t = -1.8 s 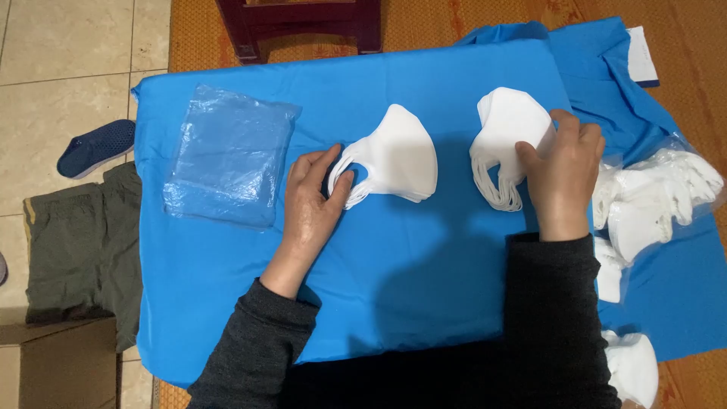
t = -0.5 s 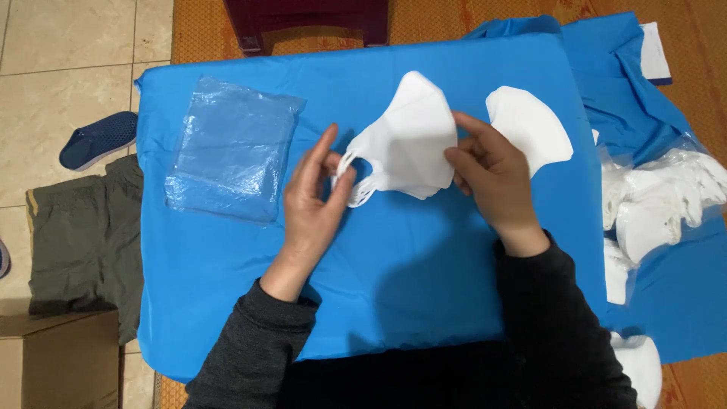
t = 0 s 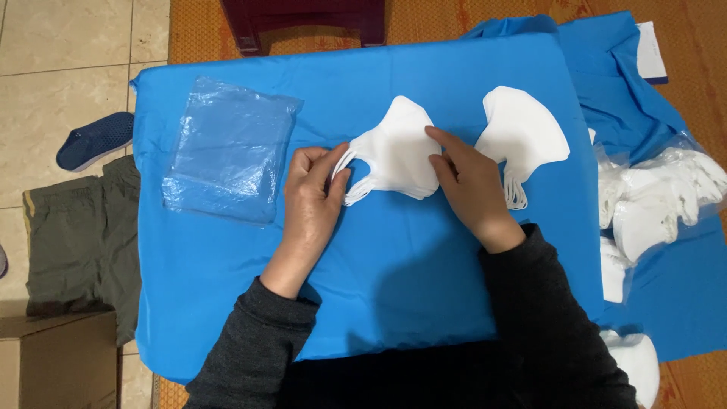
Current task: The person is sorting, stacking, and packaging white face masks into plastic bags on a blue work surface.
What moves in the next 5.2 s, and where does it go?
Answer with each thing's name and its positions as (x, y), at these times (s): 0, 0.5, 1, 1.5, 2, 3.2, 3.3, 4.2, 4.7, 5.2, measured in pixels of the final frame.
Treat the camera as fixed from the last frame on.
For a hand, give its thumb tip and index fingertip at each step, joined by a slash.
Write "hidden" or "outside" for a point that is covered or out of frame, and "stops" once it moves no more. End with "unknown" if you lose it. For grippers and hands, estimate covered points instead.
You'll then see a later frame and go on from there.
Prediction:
white face mask: (524, 128) (524, 128) (524, 128) (524, 128) (514, 128) (418, 136) (408, 136) (399, 147) stops
left hand: (344, 170)/(344, 144) (344, 177)/(345, 143) (339, 172)/(345, 143) (352, 168)/(339, 138) (346, 164)/(339, 138) (368, 182)/(339, 123) (345, 165)/(328, 123) (343, 169)/(345, 145) (354, 169)/(341, 141) (352, 169)/(342, 141)
right hand: (437, 157)/(430, 132) (433, 162)/(422, 143) (433, 164)/(421, 146) (526, 132)/(549, 95) (530, 146)/(553, 114) (461, 152)/(465, 126) (450, 151)/(453, 116) (438, 164)/(426, 150) (526, 136)/(546, 101) (531, 147)/(556, 116)

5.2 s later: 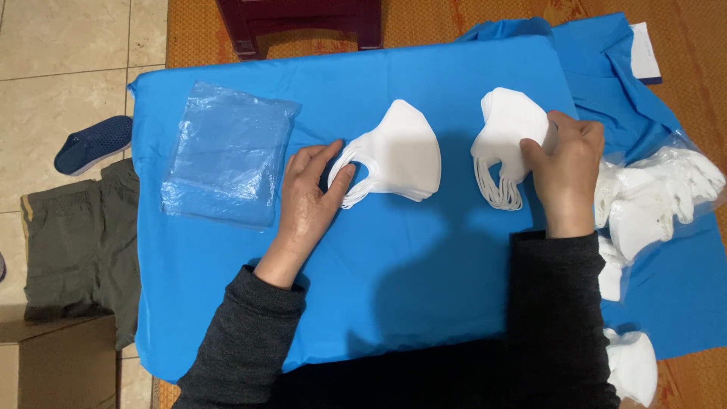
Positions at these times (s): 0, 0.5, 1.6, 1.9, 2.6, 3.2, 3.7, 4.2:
white face mask: (512, 128) (515, 127) (467, 131) (409, 139) (396, 146) (403, 147) stops
left hand: (350, 168)/(340, 141) (351, 169)/(340, 142) (348, 182)/(334, 124) (354, 176)/(332, 126) (343, 174)/(344, 145) stops
right hand: (528, 145)/(552, 114) (528, 147)/(558, 116) (504, 144)/(501, 140) (447, 155)/(447, 124) (431, 159)/(419, 142) (532, 134)/(560, 99) (522, 144)/(548, 114) (547, 140)/(546, 115)

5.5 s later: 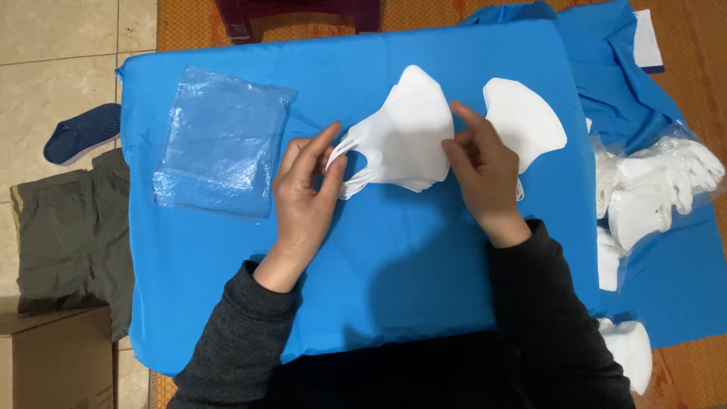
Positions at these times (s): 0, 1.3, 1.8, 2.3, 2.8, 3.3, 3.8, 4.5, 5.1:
white face mask: (525, 118) (525, 118) (516, 119) (514, 119) (516, 119) (516, 120) (535, 117) (412, 136) (400, 137)
left hand: (341, 159)/(333, 123) (341, 157)/(334, 131) (338, 155)/(334, 131) (338, 155)/(334, 132) (339, 157)/(334, 132) (339, 157)/(335, 134) (342, 160)/(336, 133) (366, 181)/(341, 128) (333, 154)/(334, 128)
right hand: (454, 138)/(458, 105) (540, 132)/(578, 89) (535, 134)/(568, 87) (536, 137)/(555, 98) (535, 136)/(563, 91) (536, 139)/(556, 99) (567, 123)/(574, 115) (448, 160)/(448, 134) (433, 156)/(426, 128)

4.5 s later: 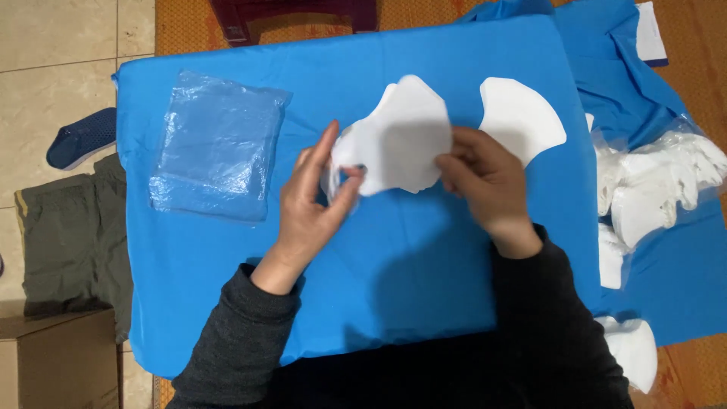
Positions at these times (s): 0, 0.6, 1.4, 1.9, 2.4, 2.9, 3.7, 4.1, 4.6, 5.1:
white face mask: (521, 117) (521, 117) (521, 117) (521, 117) (510, 117) (510, 114) (508, 116) (402, 126) (392, 133) (391, 135)
left hand: (361, 181)/(333, 128) (327, 154)/(327, 128) (338, 162)/(334, 134) (340, 161)/(330, 130) (341, 161)/(331, 131) (341, 161)/(332, 132) (344, 162)/(327, 116) (345, 163)/(324, 115) (338, 159)/(333, 128) (337, 159)/(330, 129)
right hand: (443, 158)/(442, 132) (429, 154)/(421, 126) (451, 140)/(445, 118) (528, 132)/(557, 81) (527, 133)/(551, 89) (527, 135)/(555, 84) (544, 121)/(556, 115) (443, 138)/(447, 99) (432, 133)/(419, 110) (440, 131)/(431, 112)

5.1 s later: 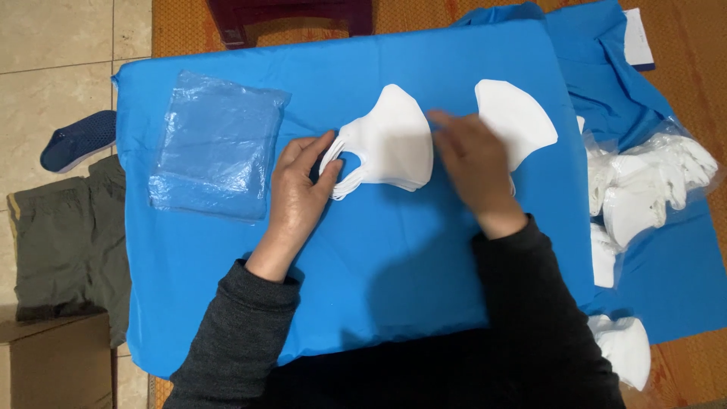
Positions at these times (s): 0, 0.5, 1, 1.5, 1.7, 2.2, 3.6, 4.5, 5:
white face mask: (516, 118) (516, 118) (505, 118) (497, 123) (468, 143) (399, 134) (393, 131) (393, 131) hidden
white face mask: hidden hidden hidden hidden (511, 111) (511, 111) (505, 124) (438, 139) (396, 132)
left hand: (338, 161)/(332, 132) (345, 159)/(327, 129) (345, 158)/(327, 130) (344, 162)/(328, 127) (339, 167)/(329, 121) (333, 160)/(317, 120) (346, 163)/(335, 135) (382, 233)/(348, 126) (332, 160)/(329, 129)
right hand: (438, 134)/(430, 115) (524, 135)/(551, 90) (524, 134)/(543, 101) (533, 118)/(539, 111) (505, 133)/(513, 123) (440, 137)/(443, 99) (521, 137)/(549, 103) (481, 133)/(485, 122) (436, 137)/(436, 105)

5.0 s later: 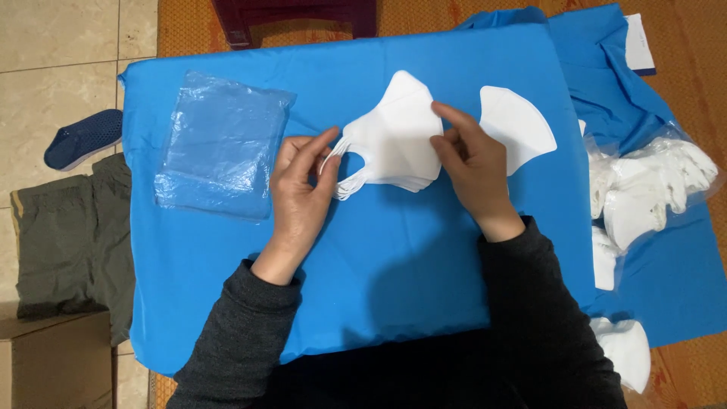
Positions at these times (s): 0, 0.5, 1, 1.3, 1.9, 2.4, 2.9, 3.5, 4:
white face mask: (516, 124) (516, 124) (505, 127) (506, 125) (492, 137) (418, 128) (403, 132) (402, 146) (402, 150)
left hand: (335, 158)/(333, 127) (335, 164)/(338, 132) (342, 160)/(329, 126) (341, 159)/(328, 124) (363, 180)/(342, 128) (346, 167)/(323, 121) (335, 160)/(329, 127) (353, 164)/(324, 120) (398, 141)/(359, 115)
right hand: (438, 136)/(439, 104) (431, 143)/(418, 128) (532, 137)/(550, 97) (529, 138)/(550, 104) (531, 123)/(532, 125) (447, 138)/(452, 112) (436, 138)/(434, 110) (421, 148)/(435, 111) (414, 152)/(429, 112)

